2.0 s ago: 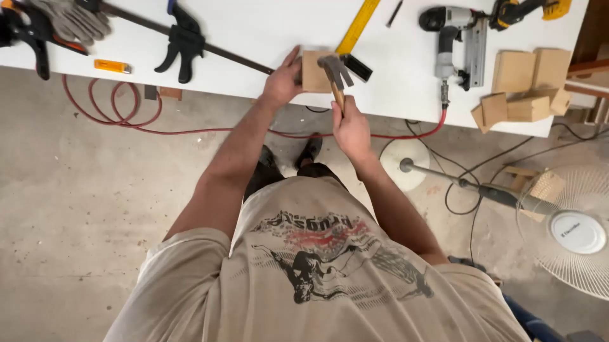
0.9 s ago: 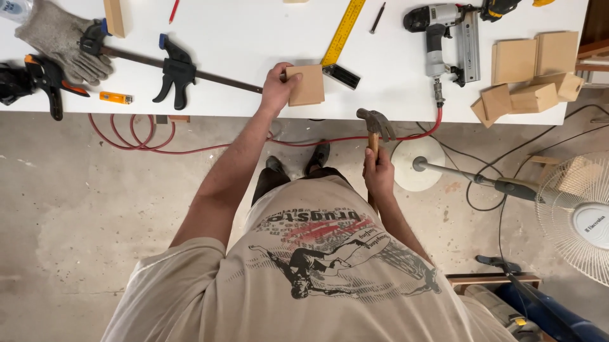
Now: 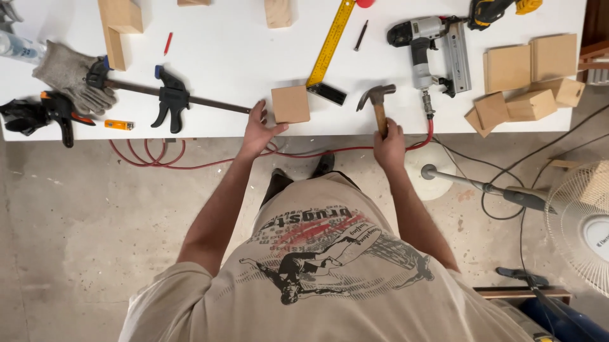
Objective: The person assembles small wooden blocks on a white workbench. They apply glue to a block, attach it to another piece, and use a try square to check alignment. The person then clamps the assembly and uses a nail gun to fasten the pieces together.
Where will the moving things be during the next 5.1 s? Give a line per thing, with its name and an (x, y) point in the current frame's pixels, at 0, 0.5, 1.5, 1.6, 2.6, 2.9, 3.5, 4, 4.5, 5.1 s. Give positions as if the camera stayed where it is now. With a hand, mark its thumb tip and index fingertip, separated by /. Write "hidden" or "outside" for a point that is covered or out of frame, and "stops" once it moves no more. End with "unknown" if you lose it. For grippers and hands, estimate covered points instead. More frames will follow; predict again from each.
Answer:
claw hammer with wooden handle: (383, 123) (394, 93) (402, 100) stops
wooden block assembly with square MDF plates: (290, 105) (291, 104) (291, 104) (291, 104) (303, 81) stops
pale wooden cube: (278, 11) (278, 11) (278, 11) (278, 11) (278, 11) (278, 11) (278, 11) (278, 11) (278, 10) (284, 39)
small orange lighter: (119, 124) (119, 124) (122, 126) (120, 110) stops
left hand: (289, 127)/(262, 103) (252, 165)/(256, 181) (132, 127)/(118, 124) (128, 116)/(117, 111) (292, 76)/(278, 78) (262, 119)/(257, 113) (254, 103)/(250, 111) (256, 105)/(251, 109) (280, 34)/outside (265, 30)/(281, 40)
right hand: (378, 133)/(388, 119) (390, 97)/(399, 84) (337, 94)/(340, 96) (335, 103)/(341, 106) (324, 75)/(322, 85) (343, 98)/(341, 103) (345, 92)/(344, 96) (346, 87)/(347, 95) (339, 78)/(343, 92) (344, 85)/(345, 96)

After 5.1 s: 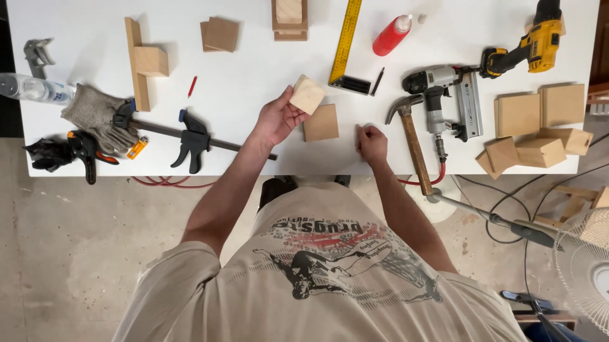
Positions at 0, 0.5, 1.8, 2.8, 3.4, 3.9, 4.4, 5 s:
pale wooden cube: (306, 95) (337, 155) (332, 166) (266, 131) (261, 120) stops
left hand: (288, 87)/(302, 94) (339, 172)/(331, 146) (330, 161)/(325, 155) (272, 146)/(259, 125) (201, 71)/(194, 65) (217, 42)/(202, 30) (220, 43)/(206, 32) (149, 46)/(135, 35)
right hand: (358, 128)/(359, 138) (347, 161)/(342, 139) (338, 180)/(337, 148) (347, 139)/(348, 139) (338, 140)/(338, 142) (323, 134)/(323, 122) (335, 141)/(335, 132) (353, 128)/(355, 128)

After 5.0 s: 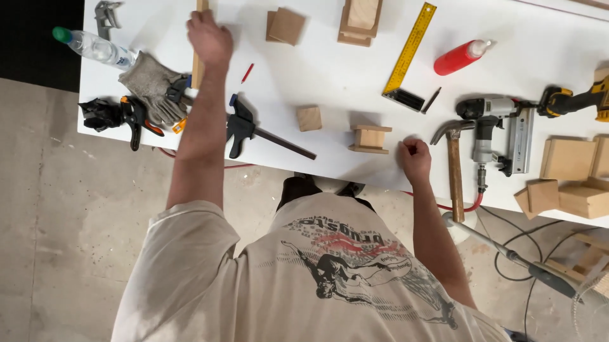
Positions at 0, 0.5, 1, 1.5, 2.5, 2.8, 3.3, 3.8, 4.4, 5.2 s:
long flat wooden strip: (200, 43) (181, 32) (331, 165) (363, 169) (360, 169) (359, 168) (371, 162) (377, 166) stops
red pencil: (247, 72) (247, 72) (247, 72) (247, 72) (282, 128) (372, 188) (397, 165) (381, 167) (359, 165) (371, 160)
left hand: (218, 28)/(207, 15) (189, 61)/(190, 48) (346, 177)/(341, 171) (376, 182)/(376, 190) (293, 195)/(292, 193) (331, 175)/(331, 165) (344, 163)/(342, 150) (361, 168)/(370, 144) stops
right hand: (403, 145)/(405, 145) (429, 126)/(425, 127) (440, 103)/(439, 106) (365, 101)/(366, 105) (282, 132)/(283, 129) (367, 192)/(369, 183) (386, 170)/(394, 153) (374, 168)/(384, 163) (362, 166)/(361, 161) (373, 163)/(370, 162)

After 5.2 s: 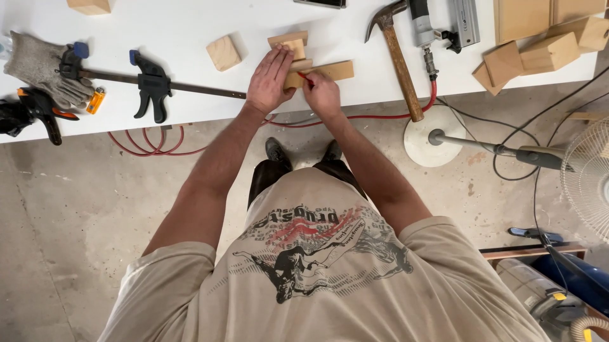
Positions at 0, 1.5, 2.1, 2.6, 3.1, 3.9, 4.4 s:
wooden block assembly with square MDF plates: (291, 50) (300, 50) (302, 48) (302, 48) (288, 40) (282, 31) (282, 31)
long flat wooden strip: (310, 75) (308, 78) (311, 74) (307, 75) (308, 78) (301, 79) (264, 91)
red pencil: (305, 79) (321, 91) (299, 84) (312, 76) (340, 118) (338, 68) (307, 83)
left hand: (293, 87)/(291, 51) (297, 94)/(304, 43) (293, 77)/(301, 39) (298, 89)/(303, 40) (287, 47)/(287, 19) (266, 93)/(262, 102) (270, 103)/(272, 75)
right hand: (308, 80)/(305, 81) (320, 90)/(316, 83) (296, 80)/(298, 84) (314, 76)/(313, 80) (338, 118)/(341, 119) (332, 87)/(334, 57) (298, 93)/(297, 69)

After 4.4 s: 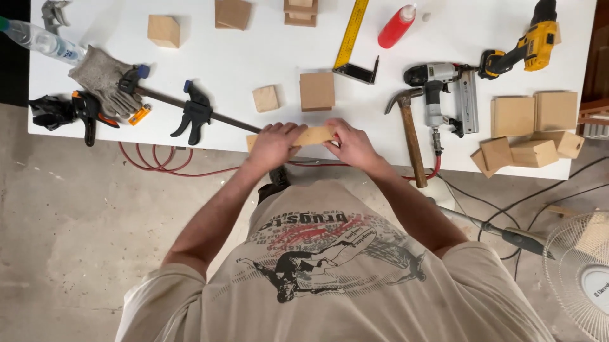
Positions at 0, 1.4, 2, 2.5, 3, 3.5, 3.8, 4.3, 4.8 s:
pale wooden cube: (265, 98) (270, 96) (310, 103) (303, 125) (302, 142) stops
long flat wooden strip: (295, 138) (235, 63) stops
red pencil: (336, 139) (390, 76) stops
red glue bottle: (396, 27) (405, 25) (396, 76) (429, 110) (413, 137) (362, 133) (363, 126) (347, 124) (356, 114)
left hand: (298, 148)/(305, 126) (270, 111)/(261, 87) (313, 124)/(296, 83) (293, 131)/(297, 119) (287, 147)/(313, 133) (291, 150)/(321, 135) (290, 146)/(321, 135) (289, 143)/(320, 134) (286, 143)/(320, 135)
right hand: (324, 145)/(327, 126) (392, 34)/(410, 13) (401, 89)/(417, 80) (427, 106)/(443, 85) (396, 147)/(430, 103) (336, 139)/(361, 108) (338, 133)/(366, 100) (321, 128)/(344, 99) (332, 115)/(353, 91)

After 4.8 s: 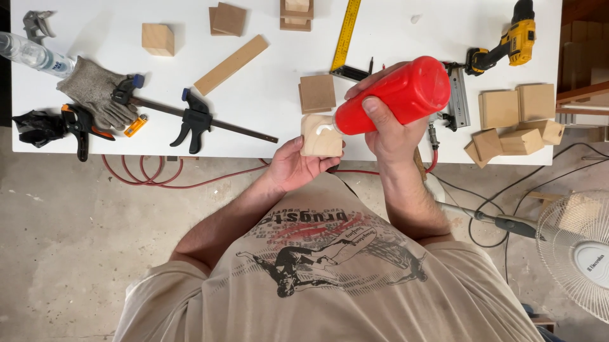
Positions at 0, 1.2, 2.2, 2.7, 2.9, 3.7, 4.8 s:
pale wooden cube: (322, 136) (323, 129) (303, 95) (323, 88) stops
red glue bottle: (393, 98) (394, 95) (401, 38) (406, 29) stops
left hand: (303, 138)/(333, 128) (304, 131)/(328, 119) (308, 109)/(297, 87) (323, 105)/(320, 75) stops
right hand: (367, 100)/(384, 77) (360, 112)/(390, 75) (408, 35)/(393, 36) (349, 89)/(348, 82) (333, 93)/(340, 87) stops

